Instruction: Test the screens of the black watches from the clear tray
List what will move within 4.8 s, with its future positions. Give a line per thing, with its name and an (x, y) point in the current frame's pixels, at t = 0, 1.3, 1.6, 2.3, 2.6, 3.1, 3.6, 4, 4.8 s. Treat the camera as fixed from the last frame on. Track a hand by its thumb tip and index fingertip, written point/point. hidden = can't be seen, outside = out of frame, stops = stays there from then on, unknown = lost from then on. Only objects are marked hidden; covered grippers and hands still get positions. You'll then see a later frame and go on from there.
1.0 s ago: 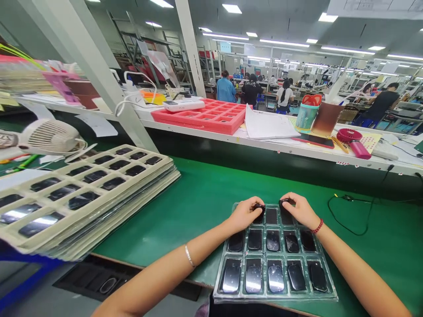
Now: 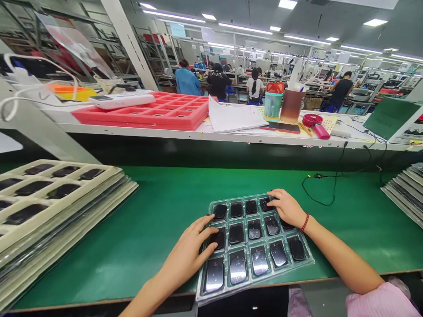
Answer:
black smartwatch: (217, 239) hidden hidden (242, 205) (240, 205) (236, 208) (235, 209) (235, 211) (233, 207)
black smartwatch: hidden (262, 195) (264, 200) (259, 200) (258, 202) (253, 204) (252, 207) (253, 208) (255, 208)
right hand: (278, 204)/(267, 206) (257, 199)/(257, 196) (255, 201)/(253, 195) (254, 204)/(250, 196) (255, 202)/(252, 197) (253, 209)/(249, 201) (252, 209)/(248, 204) stops

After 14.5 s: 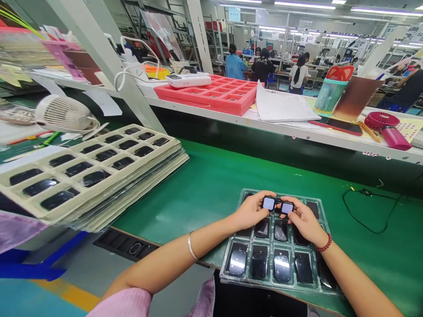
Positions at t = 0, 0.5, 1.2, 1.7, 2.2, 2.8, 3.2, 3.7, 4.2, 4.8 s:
left hand: (269, 213)/(276, 197) (273, 211)/(276, 196) (273, 210)/(276, 197) (273, 209)/(275, 201) (274, 205)/(273, 207) (271, 211)/(274, 202) (270, 211)/(275, 201) (271, 207)/(276, 202) (273, 205)/(276, 206) (271, 206)/(278, 200)
right hand: (287, 214)/(281, 200) (286, 214)/(281, 200) (286, 214)/(280, 201) (286, 214)/(280, 202) (287, 210)/(280, 207) (287, 213)/(282, 201) (286, 215)/(281, 202) (286, 212)/(281, 208) (287, 210)/(282, 210) (285, 213)/(283, 211)

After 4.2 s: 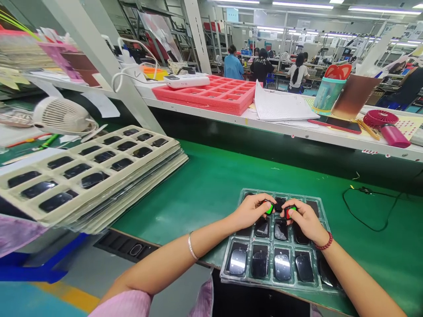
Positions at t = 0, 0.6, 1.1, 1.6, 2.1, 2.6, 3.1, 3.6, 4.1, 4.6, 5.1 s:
black smartwatch: (268, 208) (270, 205) (270, 204) (270, 203) (268, 203) (267, 202) (266, 193) (269, 190) (271, 202) stops
black smartwatch: (290, 212) (291, 212) (291, 210) (288, 206) (288, 206) (287, 208) (293, 197) (299, 194) (292, 207) stops
left hand: (273, 204)/(276, 205) (271, 205)/(278, 199) (272, 210)/(278, 196) (271, 212)/(276, 196) (271, 212)/(276, 195) (271, 211)/(276, 193) (270, 199)/(273, 188) (267, 194)/(274, 191) (274, 210)/(277, 195) (274, 212)/(279, 197) (273, 211)/(279, 199)
right hand: (287, 209)/(282, 209) (285, 211)/(283, 210) (285, 213)/(283, 204) (287, 215)/(282, 199) (287, 215)/(281, 200) (287, 215)/(281, 200) (299, 199)/(289, 192) (304, 194)/(291, 195) (285, 214)/(283, 201) (285, 215)/(281, 203) (285, 215)/(281, 204)

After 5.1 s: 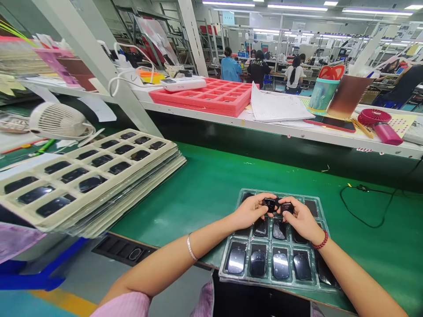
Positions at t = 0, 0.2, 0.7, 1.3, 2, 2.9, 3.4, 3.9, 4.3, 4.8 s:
black smartwatch: (269, 205) (269, 205) (268, 205) (268, 205) (270, 204) (273, 201) (276, 199) (271, 204) (273, 204) (242, 238)
black smartwatch: (287, 209) (286, 209) (286, 209) (286, 209) (287, 210) (284, 209) hidden outside (293, 208) (364, 263)
right hand: (283, 214)/(278, 204) (283, 215)/(278, 203) (282, 215)/(277, 204) (283, 214)/(277, 204) (282, 216)/(277, 207) (287, 206)/(280, 198) unknown

